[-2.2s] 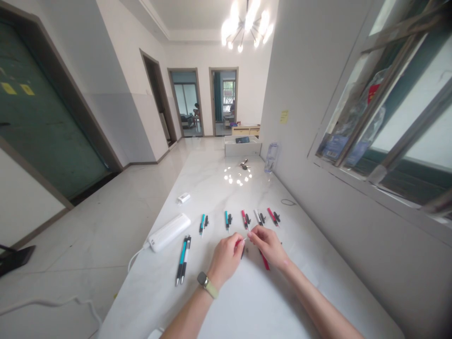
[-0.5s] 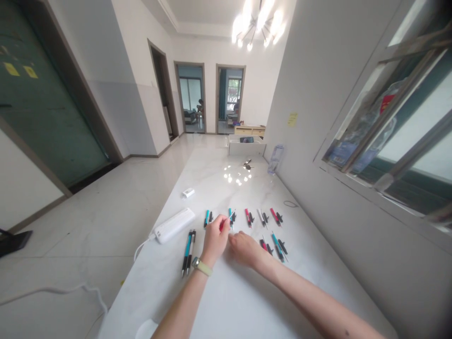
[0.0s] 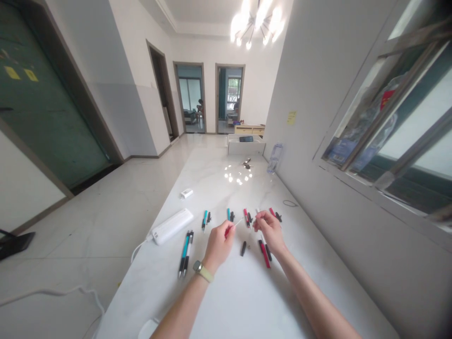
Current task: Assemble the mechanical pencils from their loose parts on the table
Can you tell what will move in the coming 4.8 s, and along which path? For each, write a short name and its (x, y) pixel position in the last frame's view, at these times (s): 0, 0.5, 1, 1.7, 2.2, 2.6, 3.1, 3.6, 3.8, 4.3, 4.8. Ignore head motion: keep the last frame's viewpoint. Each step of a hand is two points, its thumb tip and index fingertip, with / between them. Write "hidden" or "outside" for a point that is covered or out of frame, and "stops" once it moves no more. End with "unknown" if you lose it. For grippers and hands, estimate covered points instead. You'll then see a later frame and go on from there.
red mechanical pencil barrel: (229, 230) (234, 235) (233, 236) (234, 234) (234, 236) (234, 235) (232, 235) (229, 232) (229, 232) (231, 234) (235, 237)
black pencil grip: (244, 249) (244, 249) (244, 249) (244, 249) (244, 249) (244, 249) (244, 249) (246, 232) (247, 225) (256, 222) (246, 230)
left hand: (234, 227)/(235, 233) (240, 233)/(241, 239) (240, 232)/(241, 239) (240, 232)/(241, 239) (239, 233)/(241, 240) (240, 233)/(241, 239) (237, 231)/(238, 239) (236, 229)/(237, 236) (235, 228)/(237, 235) (237, 231)/(237, 239) (241, 234)/(242, 241)
right hand: (257, 218)/(257, 220) (256, 221)/(256, 222) (254, 223)/(253, 225) (256, 220)/(256, 220) (250, 225)/(249, 225) (248, 225)/(247, 225) (248, 228)/(247, 229) (242, 248)/(236, 251) (247, 230)/(242, 229) (256, 222)/(255, 222) (249, 229)/(250, 228)

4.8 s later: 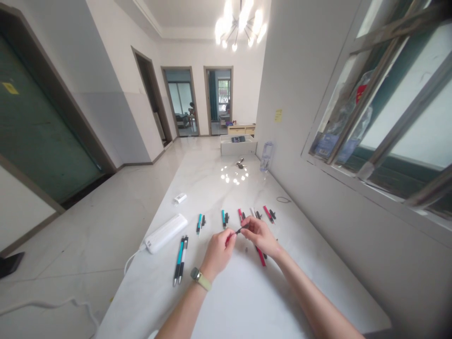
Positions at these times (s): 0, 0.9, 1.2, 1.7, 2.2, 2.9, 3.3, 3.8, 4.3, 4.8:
black pencil grip: (239, 231) (237, 234) (237, 234) (237, 235) (238, 236) (236, 236) (236, 236) (236, 238) (238, 231) (237, 240)
right hand: (242, 230)/(243, 228) (240, 233)/(241, 234) (240, 230)/(246, 238) (241, 230)/(245, 236) (242, 229)/(249, 241) (240, 233)/(244, 239) (241, 233)/(244, 239) (241, 235)/(247, 245) (242, 232)/(240, 231) (241, 240)/(243, 248)

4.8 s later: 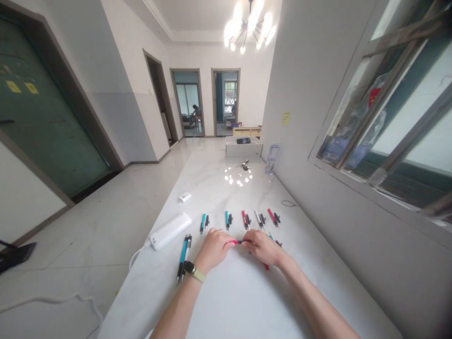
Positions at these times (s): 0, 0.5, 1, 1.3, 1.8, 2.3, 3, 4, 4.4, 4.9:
red mechanical pencil barrel: (232, 243) (227, 231) (225, 229) (224, 229) (224, 226) (222, 227) (223, 230) (229, 239) stops
black pencil grip: (241, 242) (237, 228) (235, 224) (233, 220) (231, 217) (230, 220) (232, 222) (242, 232) stops
silver pencil tip: (249, 252) (249, 252) hidden hidden hidden hidden (249, 231) (252, 226) (248, 232) (246, 233)
left hand: (234, 242)/(237, 247) (229, 232)/(234, 232) (228, 230)/(233, 230) (229, 229)/(231, 226) (228, 228)/(226, 224) (228, 230)/(224, 229) (230, 229)/(227, 234) (237, 236)/(238, 239) (235, 236)/(240, 238) (233, 235)/(238, 239)
right hand: (245, 242)/(247, 250) (246, 238)/(244, 236) (246, 252)/(244, 250) (253, 250)/(246, 251) (258, 252)/(250, 250) (261, 254)/(251, 251) (254, 236)/(250, 236) (253, 225)/(252, 226) (249, 231)/(247, 232) (247, 233)/(244, 234)

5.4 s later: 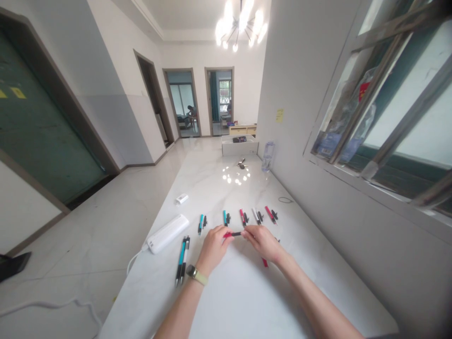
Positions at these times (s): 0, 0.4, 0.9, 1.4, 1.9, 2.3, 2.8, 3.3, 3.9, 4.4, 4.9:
red mechanical pencil barrel: (227, 235) (226, 234) (227, 235) (227, 236) (224, 233) (220, 225) (217, 231) (216, 224) (217, 227) (217, 228) (220, 230)
black pencil grip: (236, 234) (235, 234) (235, 236) (235, 236) (232, 234) (231, 230) (227, 236) (227, 233) (227, 235) (227, 236) (229, 242)
silver pencil tip: (243, 234) hidden hidden hidden hidden hidden hidden hidden hidden hidden (234, 249)
left hand: (232, 237)/(235, 235) (230, 238)/(233, 236) (229, 238)/(233, 237) (229, 238)/(233, 237) (225, 233)/(229, 236) (213, 220)/(207, 215) (210, 220)/(206, 220) (210, 219)/(204, 213) (209, 219)/(205, 216) (209, 219)/(203, 215) (217, 221)/(211, 215)
right hand: (243, 231)/(248, 242) (243, 234)/(244, 238) (243, 232)/(248, 242) (242, 234)/(247, 243) (238, 233)/(242, 248) (239, 234)/(240, 242) (234, 240)/(235, 246) (232, 239)/(237, 250) (234, 241)/(238, 250) (232, 241)/(237, 251) (236, 234)/(236, 251)

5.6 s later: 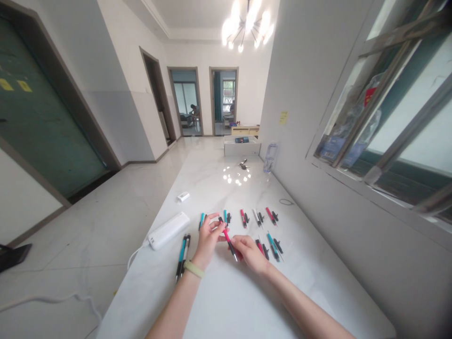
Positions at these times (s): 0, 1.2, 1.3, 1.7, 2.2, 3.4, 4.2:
red mechanical pencil barrel: (226, 234) (195, 248) (193, 247) (192, 249) (190, 253) (186, 257) (186, 258)
black pencil grip: (232, 248) (194, 265) (191, 264) (189, 265) (191, 267) (181, 274) (182, 273)
silver pencil tip: (236, 258) (193, 275) (190, 275) (187, 276) (192, 275) (179, 285) (181, 285)
left hand: (225, 223)/(220, 215) (200, 241)/(203, 233) (196, 243)/(199, 236) (195, 244)/(196, 239) (194, 246)/(190, 233) (178, 257)/(185, 240) (175, 262)/(184, 251)
right hand: (231, 238)/(234, 254) (231, 243)/(236, 255) (231, 244)/(236, 256) (230, 245)/(234, 256) (230, 247)/(232, 257) (213, 259)/(210, 255) (191, 257)/(187, 246)

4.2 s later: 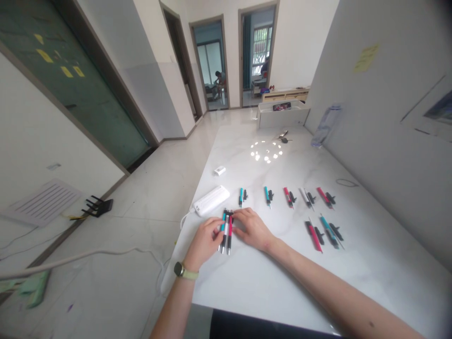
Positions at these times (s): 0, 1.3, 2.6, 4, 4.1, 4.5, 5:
red mechanical pencil barrel: (314, 237) (314, 237) hidden (282, 236) (283, 238) (277, 239) (271, 216)
black pencil grip: (319, 236) (319, 236) hidden (294, 229) (293, 230) (291, 229) (288, 228)
left hand: (221, 232)/(228, 223) (226, 229)/(228, 222) (328, 238)/(330, 234) (278, 237)/(284, 231) (280, 238)/(285, 233) (271, 237)/(280, 241) (269, 218)/(276, 220)
right hand: (235, 229)/(230, 219) (258, 219)/(252, 211) (327, 199)/(319, 201) (297, 222)/(291, 224) (297, 223)/(290, 225) (293, 226)/(287, 222) (291, 219)/(287, 221)

